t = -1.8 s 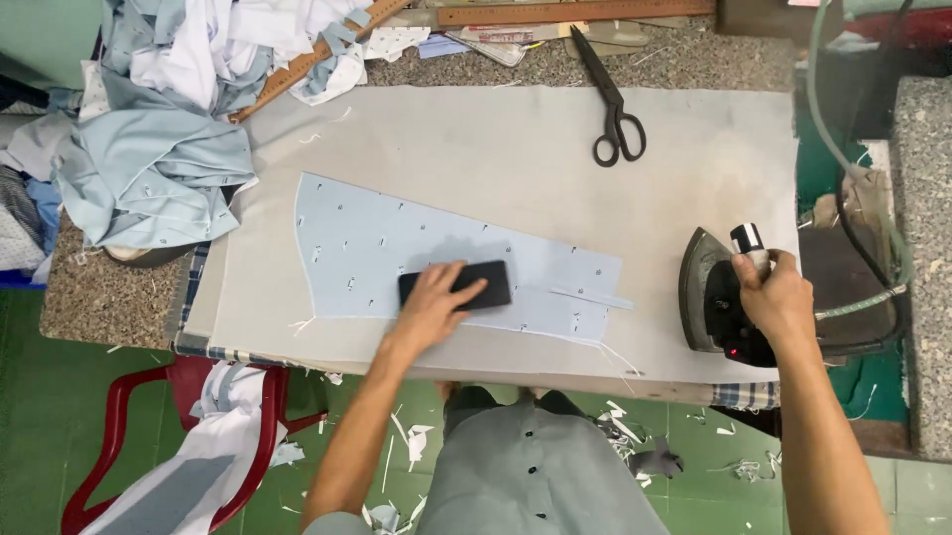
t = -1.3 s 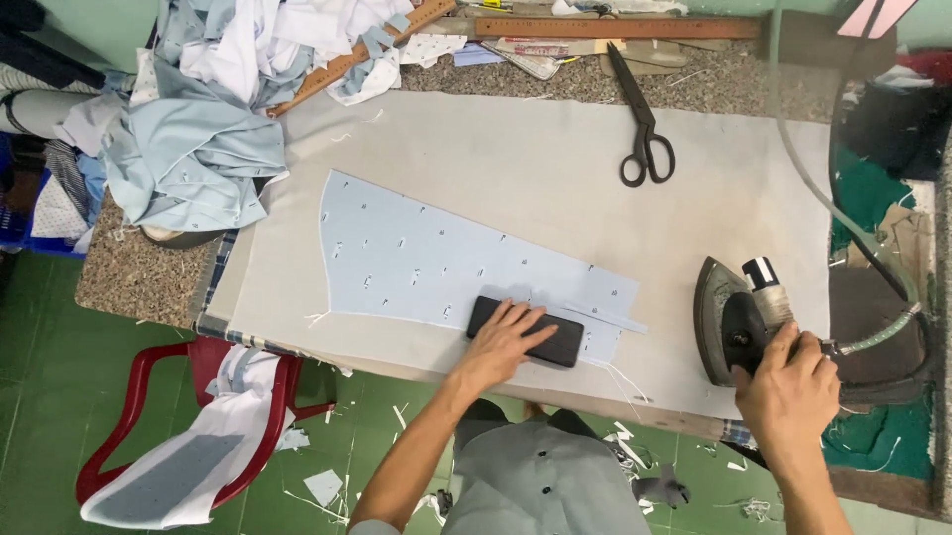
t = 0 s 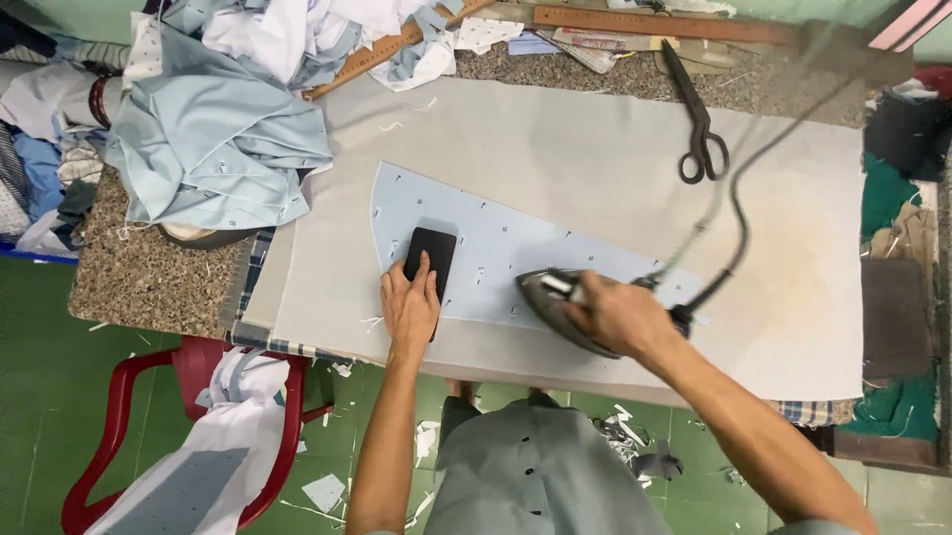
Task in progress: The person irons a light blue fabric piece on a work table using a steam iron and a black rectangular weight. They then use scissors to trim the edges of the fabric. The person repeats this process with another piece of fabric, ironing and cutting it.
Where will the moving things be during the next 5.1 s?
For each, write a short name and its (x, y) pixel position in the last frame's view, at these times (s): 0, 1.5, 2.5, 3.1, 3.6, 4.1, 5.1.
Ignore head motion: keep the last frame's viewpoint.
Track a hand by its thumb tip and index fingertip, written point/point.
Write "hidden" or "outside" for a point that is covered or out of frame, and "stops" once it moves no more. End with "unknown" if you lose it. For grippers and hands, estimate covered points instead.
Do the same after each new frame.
steam iron: (580, 312) (807, 323) hidden (808, 324) stops
black rectangular weight: (428, 270) (519, 273) (624, 300) (624, 300) (624, 300) (624, 300) (643, 258)
large black scissors: (698, 122) (698, 122) (674, 115) (442, 408) (407, 400) (435, 415) (713, 475)
left hand: (432, 273)/(425, 255) (532, 300)/(526, 258) (383, 445)/(354, 442) (373, 340)/(368, 313) (368, 344)/(365, 317) (376, 344)/(370, 317) (654, 284)/(669, 252)
right hand: (566, 311)/(581, 290) (805, 294)/(826, 293) (656, 146)/(671, 155) (459, 442)/(474, 452) (418, 425)/(428, 434) (445, 447)/(465, 457) (695, 517)/(688, 500)

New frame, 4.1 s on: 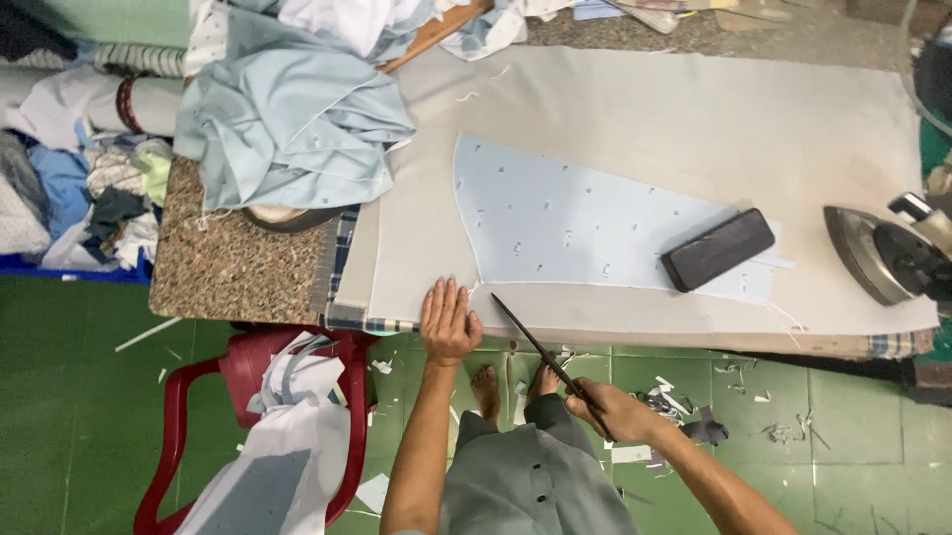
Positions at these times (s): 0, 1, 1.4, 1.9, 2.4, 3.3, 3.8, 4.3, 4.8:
black rectangular weight: (717, 250) (726, 204) (709, 83) stops
large black scissors: (556, 369) (812, 407) (802, 388) (790, 371) (778, 354) (779, 345) (781, 328) (781, 306) (783, 299)
left hand: (473, 311)/(465, 284) (736, 227)/(747, 195) (747, 309)/(760, 273) (748, 290)/(757, 288) (750, 293)/(757, 289) (751, 290)/(758, 289) stops
right hand: (565, 401)/(579, 412) (804, 449)/(788, 437) (811, 428)/(764, 434) (794, 398)/(745, 400) (775, 381)/(740, 388) (776, 375)/(745, 381) (777, 352)/(745, 364) (769, 329)/(755, 350) (782, 318)/(746, 333)

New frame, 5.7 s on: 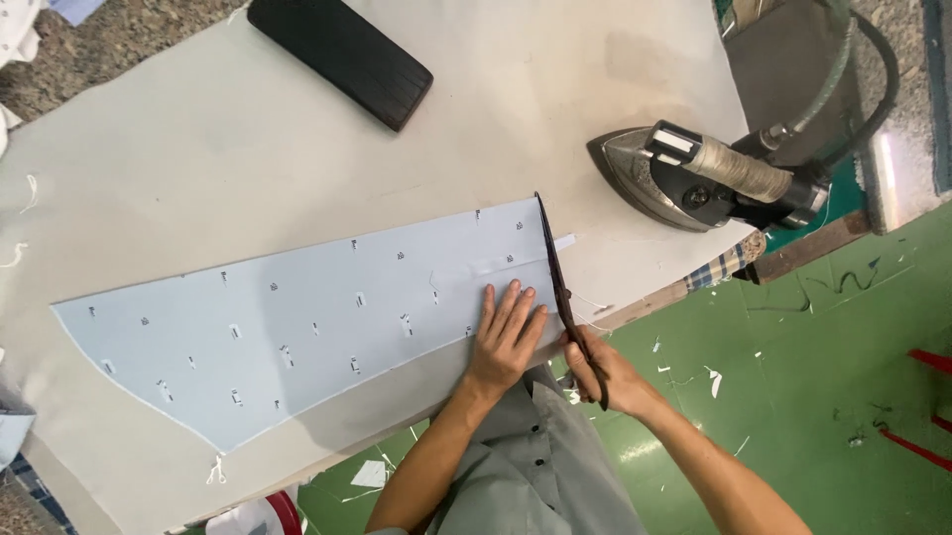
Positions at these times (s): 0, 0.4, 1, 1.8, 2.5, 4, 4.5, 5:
large black scissors: (565, 308) (591, 290) (442, 230) (224, 133) (240, 139) stops
light blue patterned sleeve piece: (312, 317) (312, 317) (312, 317) (312, 317) (350, 301) (346, 319) (343, 323) (342, 331)
left hand: (541, 315)/(545, 308) (537, 364)/(535, 355) (349, 452)/(313, 455) (277, 488)/(239, 485) (186, 301)/(135, 248) (192, 497)/(162, 482) (483, 361)/(439, 319) (483, 327)/(444, 282)
right hand: (564, 340)/(562, 359) (607, 324)/(598, 338) (458, 288)/(476, 261) (287, 199)/(264, 151) (631, 394)/(678, 392) (587, 305)/(571, 287) (766, 225)/(765, 196) (686, 161)/(698, 152)

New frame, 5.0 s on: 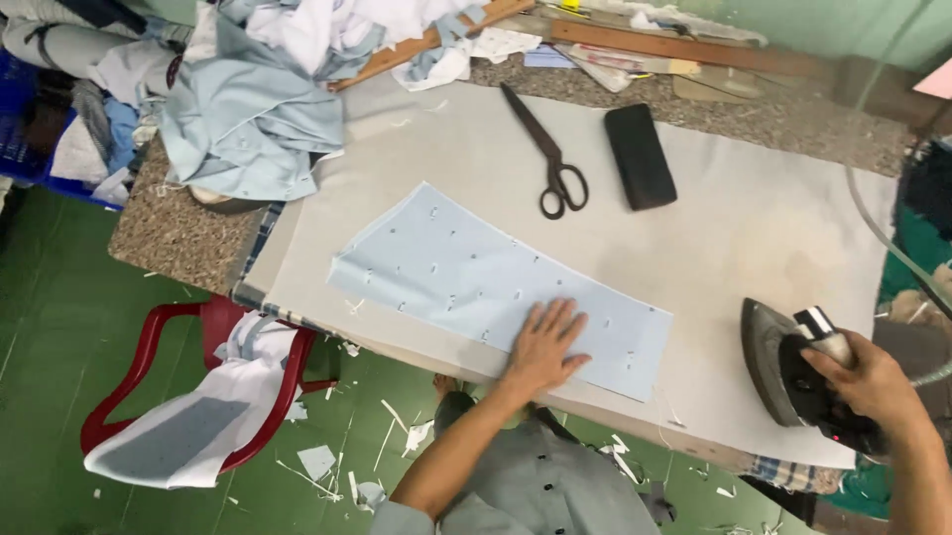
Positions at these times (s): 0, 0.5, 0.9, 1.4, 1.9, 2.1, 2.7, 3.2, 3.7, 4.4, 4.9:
steam iron: (806, 372) (620, 326) (530, 290) (670, 348) (773, 368) stops
light blue patterned sleeve piece: (491, 293) (491, 293) (491, 293) (491, 293) (491, 293) (491, 293) (505, 295) (503, 294) (409, 359) (283, 522) (225, 509)
left hand: (592, 354)/(586, 311) (400, 244)/(374, 209) (458, 249)/(443, 214) (457, 248)/(440, 209) (457, 249)/(438, 209) (446, 244)/(435, 208) (360, 335)/(353, 310) (351, 328)/(340, 307) (267, 486)/(258, 471) outside outside
right hand: (809, 354)/(820, 358) (607, 309)/(636, 303) (497, 268)/(521, 270) (670, 303)/(686, 326) (802, 316)/(807, 343) (795, 343)/(841, 333) (609, 382)/(652, 364) (539, 382)/(581, 358) (503, 380)/(498, 357) (312, 441)/(292, 445) (215, 394)/(220, 405)

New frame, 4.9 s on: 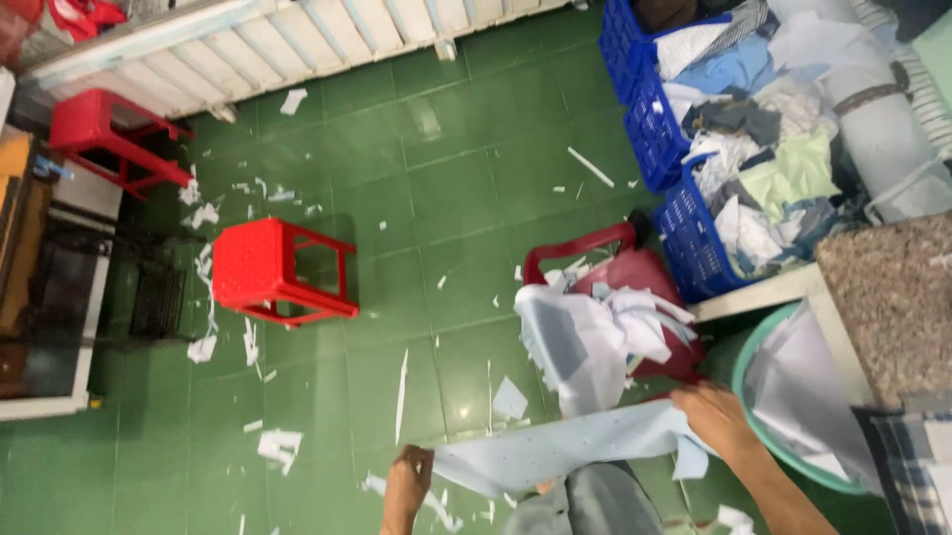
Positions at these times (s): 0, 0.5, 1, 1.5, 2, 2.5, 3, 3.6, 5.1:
left hand: (430, 454)/(430, 457) (498, 387)/(491, 364) (612, 485)/(632, 474) outside outside outside outside outside outside
right hand: (697, 405)/(686, 414) (641, 396)/(640, 378) outside unknown

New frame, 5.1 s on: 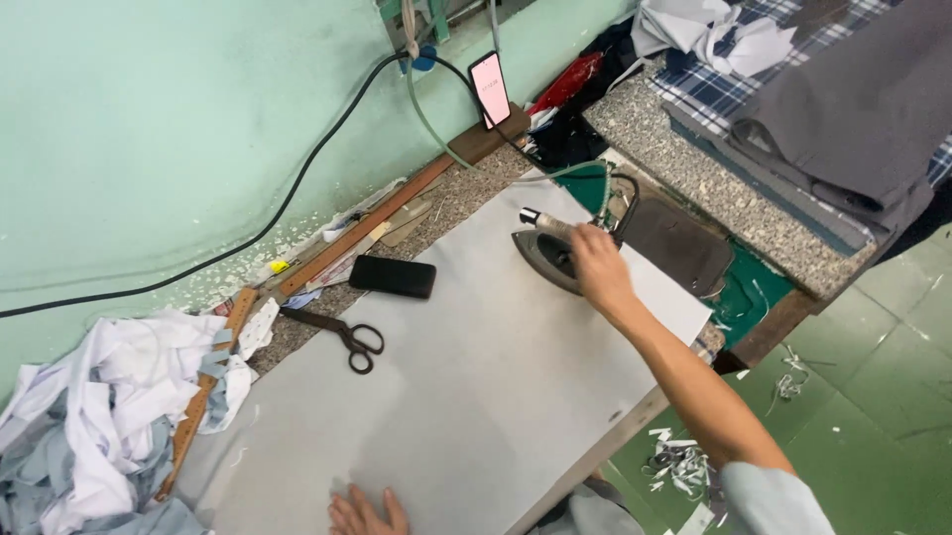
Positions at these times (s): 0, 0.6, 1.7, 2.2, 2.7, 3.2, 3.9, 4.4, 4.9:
steam iron: (562, 254) (651, 258) hidden hidden hidden hidden hidden hidden hidden
grey-blue fabric piece: outside outside outside outside (322, 483) (292, 515) (165, 521) (375, 372) (389, 368)
left hand: (387, 490)/(349, 484) (442, 456)/(408, 448) outside outside outside outside outside outside outside
right hand: (575, 252)/(572, 230) (646, 239)/(648, 233) (518, 324)/(527, 301) outside (498, 341)/(497, 334) (297, 503)/(296, 450) (264, 442)/(261, 429) (457, 408)/(467, 402) (490, 403)/(502, 407)

